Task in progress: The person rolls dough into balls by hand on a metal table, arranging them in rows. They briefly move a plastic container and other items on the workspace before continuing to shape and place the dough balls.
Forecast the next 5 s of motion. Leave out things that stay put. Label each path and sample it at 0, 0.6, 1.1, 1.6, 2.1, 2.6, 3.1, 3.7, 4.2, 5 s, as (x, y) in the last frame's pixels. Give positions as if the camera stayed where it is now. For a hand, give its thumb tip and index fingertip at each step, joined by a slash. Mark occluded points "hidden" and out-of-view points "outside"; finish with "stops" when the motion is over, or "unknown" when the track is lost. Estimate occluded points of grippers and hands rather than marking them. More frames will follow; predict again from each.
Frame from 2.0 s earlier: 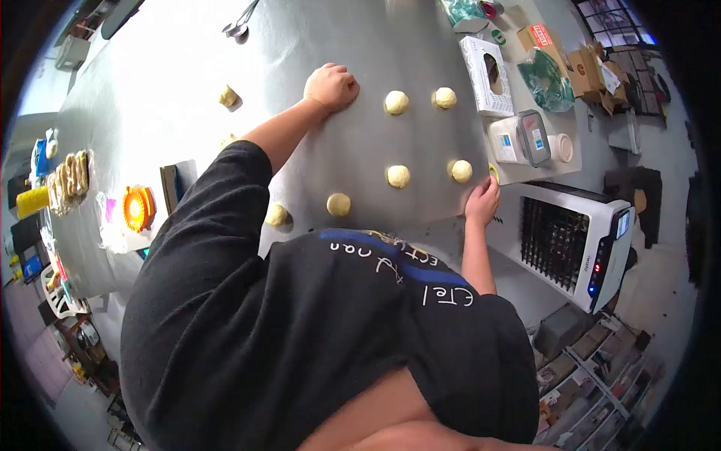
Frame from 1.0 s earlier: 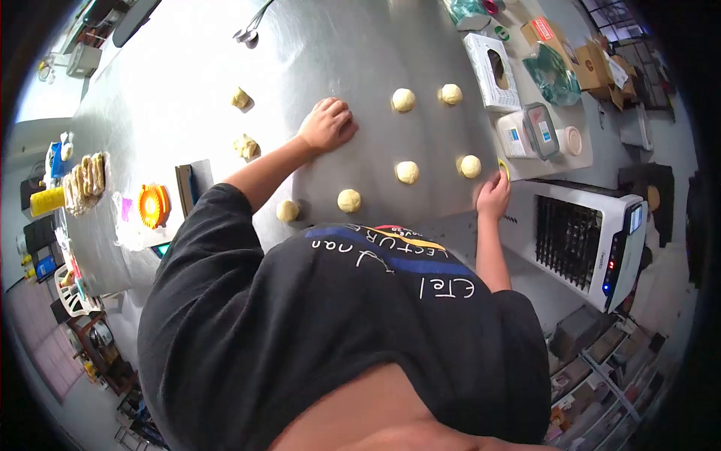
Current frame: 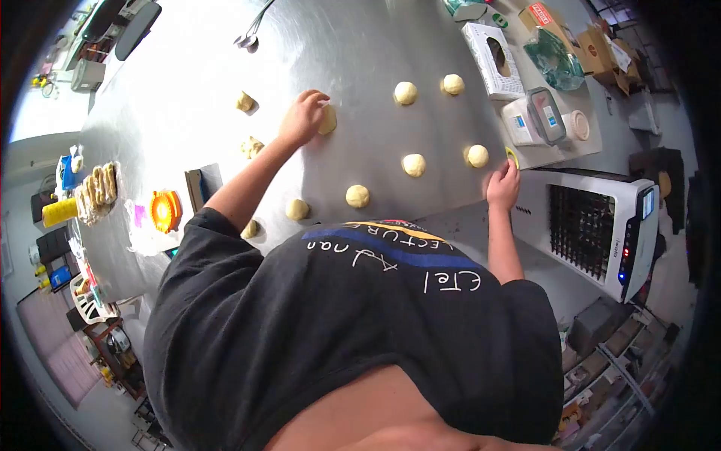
left hand: (324, 112)/(327, 100) (349, 78)/(343, 85) (328, 106)/(327, 105) (346, 101)/(336, 100) (342, 75)/(333, 79) (315, 106)/(321, 101) (351, 101)/(344, 105) (325, 100)/(325, 91) (351, 117)/(345, 109) (337, 125)/(331, 102)

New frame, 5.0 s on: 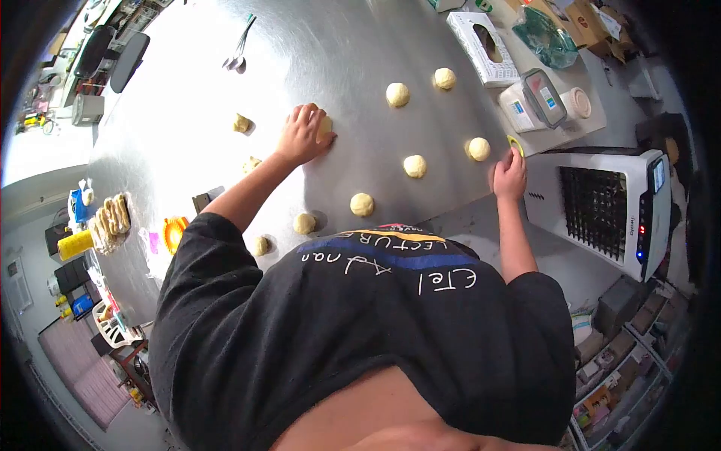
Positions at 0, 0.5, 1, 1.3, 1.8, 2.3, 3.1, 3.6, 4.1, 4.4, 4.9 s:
left hand: (333, 136)/(323, 114) (337, 120)/(330, 115) (335, 136)/(330, 115) (338, 117)/(331, 118) (336, 120)/(330, 109) (336, 117)/(327, 113) (344, 115)/(334, 120) (338, 129)/(330, 112) (344, 118)/(331, 112) (338, 126)/(332, 115) (338, 116)/(327, 113)

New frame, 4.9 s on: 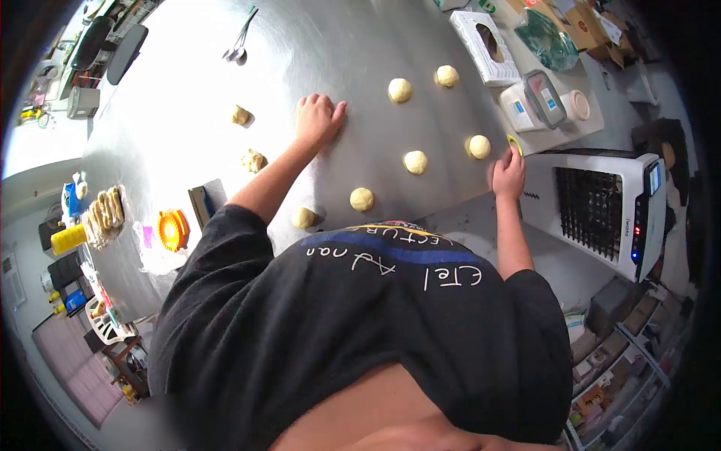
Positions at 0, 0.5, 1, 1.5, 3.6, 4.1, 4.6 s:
lumpy yellow dough piece: (254, 161) (254, 161) (254, 161) (254, 161) (254, 161) (254, 161) (267, 168)
left hand: (340, 110)/(328, 107) (337, 112)/(330, 106) (339, 107)/(331, 113) (352, 122)/(340, 114) unknown

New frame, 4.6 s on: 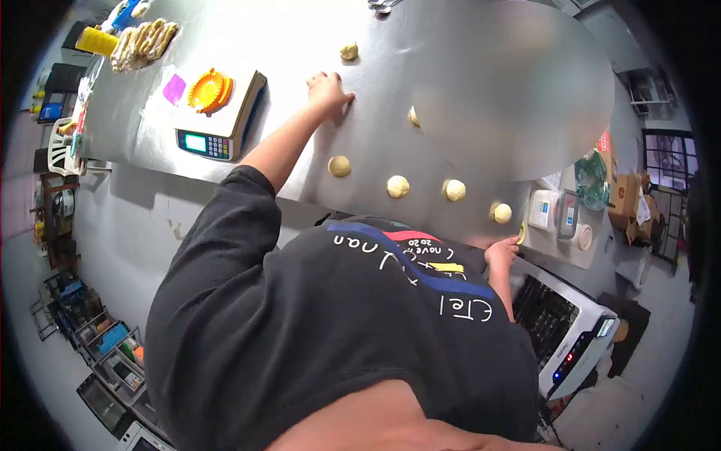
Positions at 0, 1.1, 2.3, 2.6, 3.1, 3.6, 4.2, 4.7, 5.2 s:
lumpy yellow dough piece: (336, 108) (361, 103) (368, 101) (355, 102) (358, 102) (360, 102) (361, 102) (362, 103) (371, 101)
left hand: (348, 98)/(334, 79) (377, 87)/(370, 89) (386, 100)/(377, 86) (364, 91)/(361, 85) (384, 93)/(376, 92) (365, 93)/(364, 85) (386, 95)/(376, 96) (359, 87)/(367, 88) (383, 112)/(378, 97)

